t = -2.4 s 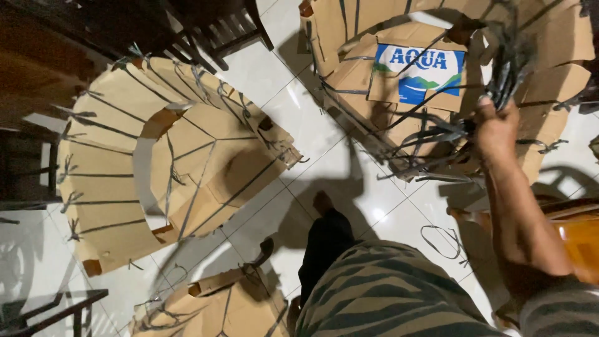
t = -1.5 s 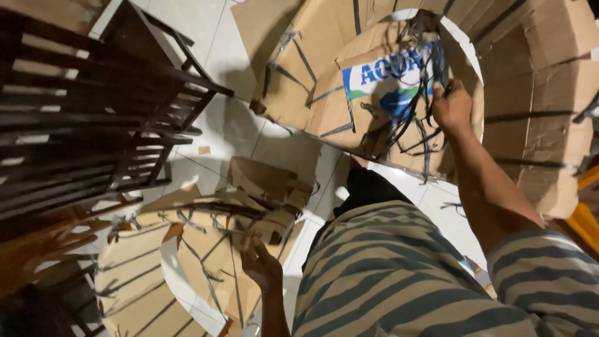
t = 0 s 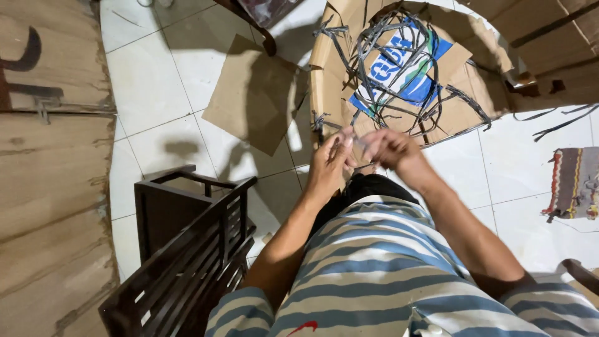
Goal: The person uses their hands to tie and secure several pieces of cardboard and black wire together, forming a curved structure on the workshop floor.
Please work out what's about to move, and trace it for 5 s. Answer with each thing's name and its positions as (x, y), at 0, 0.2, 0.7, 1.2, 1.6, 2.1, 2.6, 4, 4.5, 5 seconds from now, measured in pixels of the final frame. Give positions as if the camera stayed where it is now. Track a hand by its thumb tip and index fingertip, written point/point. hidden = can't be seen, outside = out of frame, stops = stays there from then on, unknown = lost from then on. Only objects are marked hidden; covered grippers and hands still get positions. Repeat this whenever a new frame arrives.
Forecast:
black plastic string: (358, 140) (348, 149) (365, 137) (275, 119) (256, 121) (289, 132) (273, 63) (311, 66) (345, 97) (295, 97)
left hand: (347, 140)/(349, 127) (329, 132)/(343, 129) (280, 118)/(295, 117) (151, 69)/(170, 68) (194, 93)/(164, 88) (258, 125)/(266, 129) (242, 87)/(251, 91) (317, 98)/(319, 102) (312, 101)/(312, 109) (282, 97)/(276, 110)
right hand: (368, 147)/(365, 138) (371, 158)/(364, 160) (432, 146)/(427, 156) (395, 162)/(390, 174) (341, 156)/(341, 161) (316, 127)/(315, 130) (409, 160)/(407, 167) (367, 132)/(367, 140) (354, 88)/(350, 91) (423, 113)/(415, 112)

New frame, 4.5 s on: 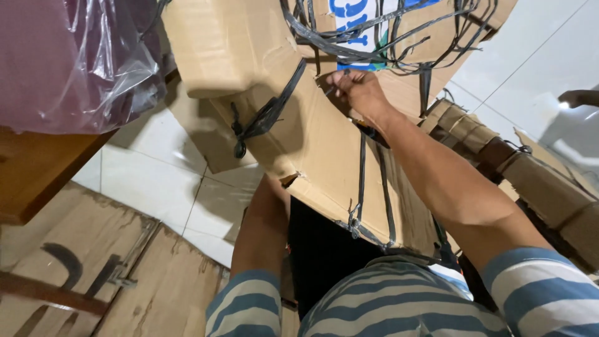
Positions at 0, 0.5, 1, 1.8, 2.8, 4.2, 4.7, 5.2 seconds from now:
black plastic string: (332, 89) (287, 185) (295, 228) (317, 207) (305, 178) (318, 197) (316, 169) (328, 181)
left hand: (299, 126)/(305, 130) (273, 194)/(279, 198) (242, 270)/(239, 275) (337, 195)/(344, 191) (305, 171)/(312, 176) (317, 229)/(315, 226) (305, 235)/(299, 212) (332, 201)/(342, 194)
right hand: (336, 75)/(332, 82) (489, 60)/(470, 68) (408, 166)/(396, 167) (330, 219)/(326, 208) (320, 197)/(318, 188) (327, 175)/(337, 172) (321, 159)/(329, 156) (323, 166)/(330, 164)

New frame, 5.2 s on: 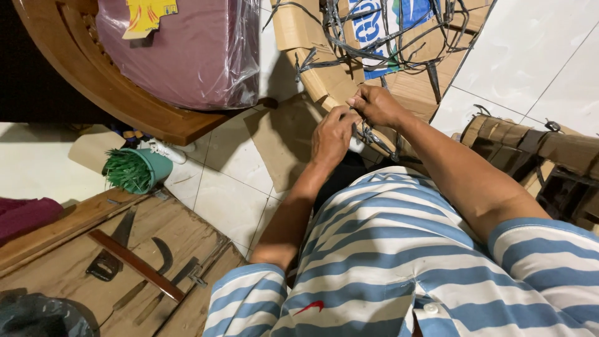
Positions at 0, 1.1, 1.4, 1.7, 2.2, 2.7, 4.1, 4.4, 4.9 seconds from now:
black plastic string: (352, 112) (356, 97) (357, 100) stops
left hand: (353, 122)/(361, 117) (356, 101)/(352, 109) (353, 99)/(352, 110) (349, 100)/(350, 108) (344, 95)/(348, 93) (345, 104)/(339, 90) (351, 110)/(341, 92) (356, 112)/(348, 103) (349, 109)/(349, 106)
right hand: (348, 103)/(355, 108) (358, 97)/(356, 90) (361, 102)/(359, 98) (358, 108)/(356, 106) (356, 106)/(351, 102) (359, 110)/(353, 104) (357, 104)/(352, 104) (356, 102)/(347, 97) (351, 111)/(345, 104)

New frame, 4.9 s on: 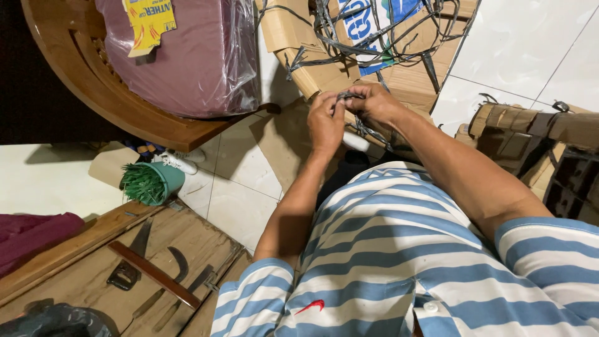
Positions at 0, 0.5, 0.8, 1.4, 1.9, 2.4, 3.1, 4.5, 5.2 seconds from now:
black plastic string: (344, 96) (337, 103) (338, 109) (346, 93) (346, 94) (343, 98) (344, 96) (345, 100) (343, 102)
left hand: (342, 103)/(342, 101) (328, 99)/(334, 106) (326, 106)/(333, 114) (345, 89)/(341, 90) (346, 98)/(347, 98) (341, 95)/(343, 101) (341, 102)/(336, 90) (337, 104)/(327, 90) (333, 108)/(322, 93)
right hand: (344, 105)/(337, 99) (346, 94)/(347, 99) (347, 95)/(352, 100) (354, 97)/(356, 96) (348, 89)/(350, 90) (348, 104)/(348, 102) (345, 98)/(344, 102) (346, 97)/(348, 104) (347, 93)/(348, 101)

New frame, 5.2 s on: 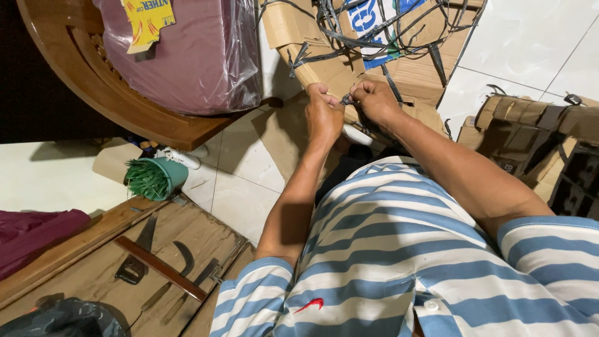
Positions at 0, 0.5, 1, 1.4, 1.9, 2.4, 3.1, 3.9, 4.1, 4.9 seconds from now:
black plastic string: hidden hidden hidden hidden hidden hidden hidden (355, 21) (370, 1) (282, 117)
left hand: (336, 106)/(325, 90) (332, 112)/(323, 95) (335, 112)/(330, 98) (343, 111)/(340, 100) (347, 107)/(343, 106) (345, 108)/(340, 111) (315, 127)/(308, 122) (294, 169)/(298, 171) (298, 148)/(298, 146) (261, 114)/(276, 114)
right hand: (350, 89)/(351, 97) (351, 87)/(353, 96) (349, 102)/(351, 98) (353, 98)/(353, 99) (352, 98)/(349, 88) (339, 89)/(342, 94) (396, 81)/(393, 80) (369, 39)/(376, 46) (375, 32)/(380, 47) (366, 94)/(368, 109)

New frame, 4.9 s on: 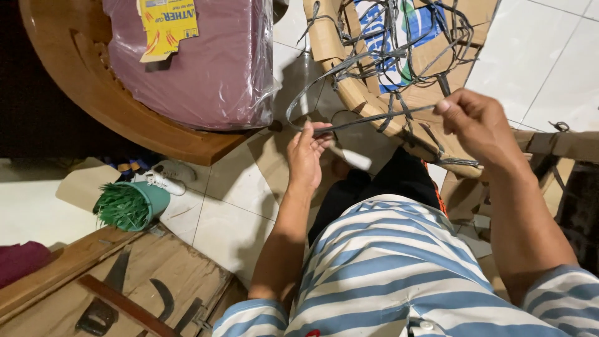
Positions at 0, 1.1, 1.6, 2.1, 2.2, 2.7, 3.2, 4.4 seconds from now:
black plastic string: (337, 126) (324, 171) (292, 206) (327, 152) (334, 141) (368, 88) (393, 74) (364, 69)
left hand: (309, 125)/(323, 126) (327, 185)/(330, 171) (268, 177)/(269, 183) (313, 131)/(326, 134) (329, 123)/(331, 125) (340, 121)/(340, 113) (328, 129)/(329, 120) (354, 90)/(354, 78)
right hand: (439, 102)/(438, 117) (325, 164)/(328, 171) (387, 104)/(378, 103) (455, 60)/(450, 66) (444, 65)/(439, 69) (380, 65)/(382, 71) (417, 52)/(417, 61) (386, 72)/(390, 75)

